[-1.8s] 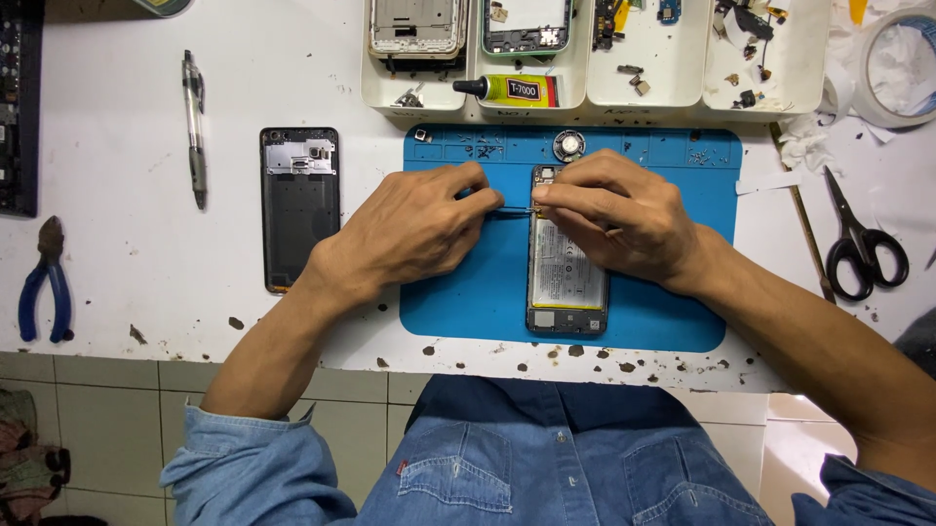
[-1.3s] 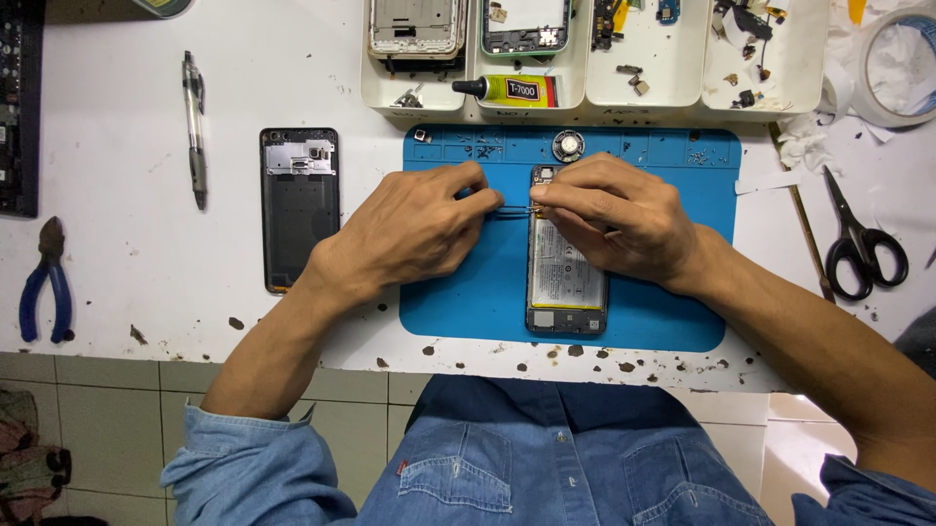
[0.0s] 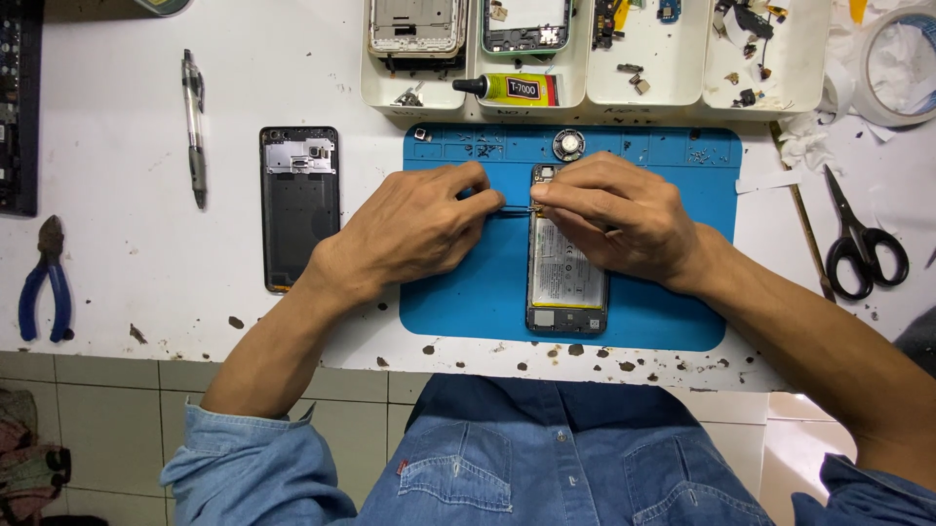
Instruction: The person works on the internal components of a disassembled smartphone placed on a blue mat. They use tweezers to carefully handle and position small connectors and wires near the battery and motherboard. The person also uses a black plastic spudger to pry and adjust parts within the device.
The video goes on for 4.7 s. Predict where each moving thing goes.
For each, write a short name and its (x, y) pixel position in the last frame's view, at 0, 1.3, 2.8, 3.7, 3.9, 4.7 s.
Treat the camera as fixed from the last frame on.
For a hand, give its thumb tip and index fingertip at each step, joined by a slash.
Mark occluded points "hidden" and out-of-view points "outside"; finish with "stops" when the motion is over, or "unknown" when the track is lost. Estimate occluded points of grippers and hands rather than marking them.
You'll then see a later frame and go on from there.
dark metal tweezers: (503, 212) (498, 209) (489, 272) hidden hidden hidden
left hand: (475, 209)/(492, 214) (467, 204)/(478, 207) (465, 232)/(489, 240) (540, 260)/(543, 227) (532, 260)/(539, 216) (521, 273)/(535, 217)
right hand: (548, 202)/(531, 193) (549, 203)/(531, 191) (553, 200)/(542, 192) (551, 196)/(542, 187) (549, 196)/(541, 184) (557, 202)/(556, 182)

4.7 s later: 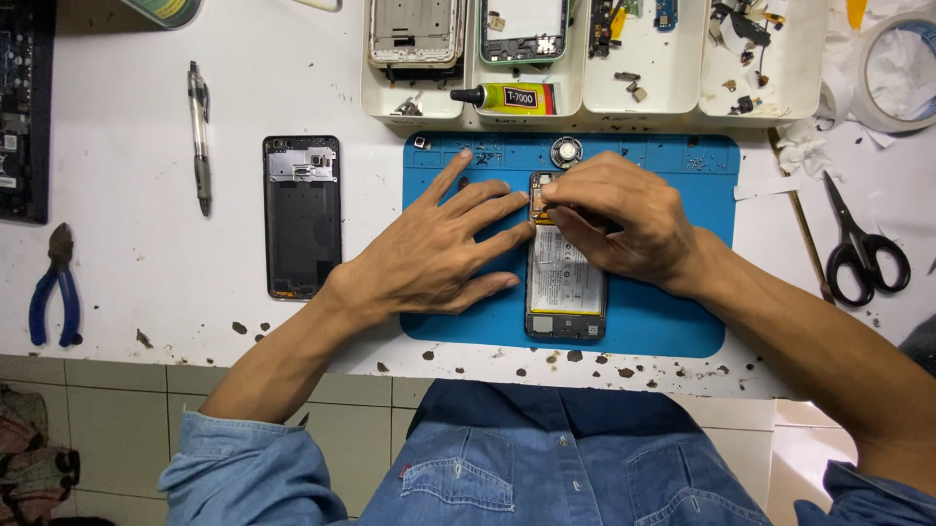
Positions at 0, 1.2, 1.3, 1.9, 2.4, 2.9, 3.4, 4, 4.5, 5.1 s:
black plastic spudger: (559, 209) hidden hidden (557, 200) (620, 157) (616, 157) (617, 158) (617, 156) (611, 149) (609, 143)
left hand: (517, 281)/(531, 225) (537, 287)/(545, 217) (539, 291)/(544, 218) (530, 282)/(526, 223) (533, 281)/(543, 205) (531, 280)/(549, 206) (529, 281)/(522, 225) (527, 279)/(533, 217) (529, 266)/(551, 199) (567, 227)/(567, 169)
right hand: (552, 211)/(550, 192) (546, 218)/(541, 199) (544, 217)/(541, 198) (557, 202)/(555, 184) (633, 144)/(637, 115) (626, 148)/(632, 126) (624, 149)/(632, 127) (617, 157)/(620, 138) (618, 145)/(627, 130) (615, 137)/(620, 128)

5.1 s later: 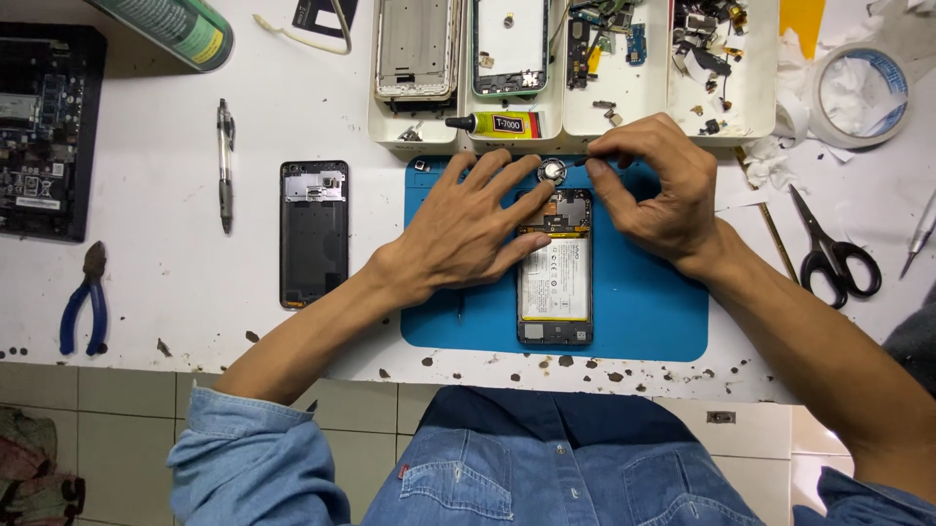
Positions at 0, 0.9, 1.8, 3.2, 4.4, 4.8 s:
black plastic spudger: (585, 159) (584, 180) (537, 196) (543, 212) hidden hidden
left hand: (551, 235)/(550, 184) (518, 268)/(533, 219) (509, 284)/(512, 244) stops
right hand: (590, 154)/(593, 146) (589, 173)/(586, 146) (542, 200)/(546, 181) (528, 221)/(534, 203) (528, 224)/(527, 212) (528, 224)/(525, 211)

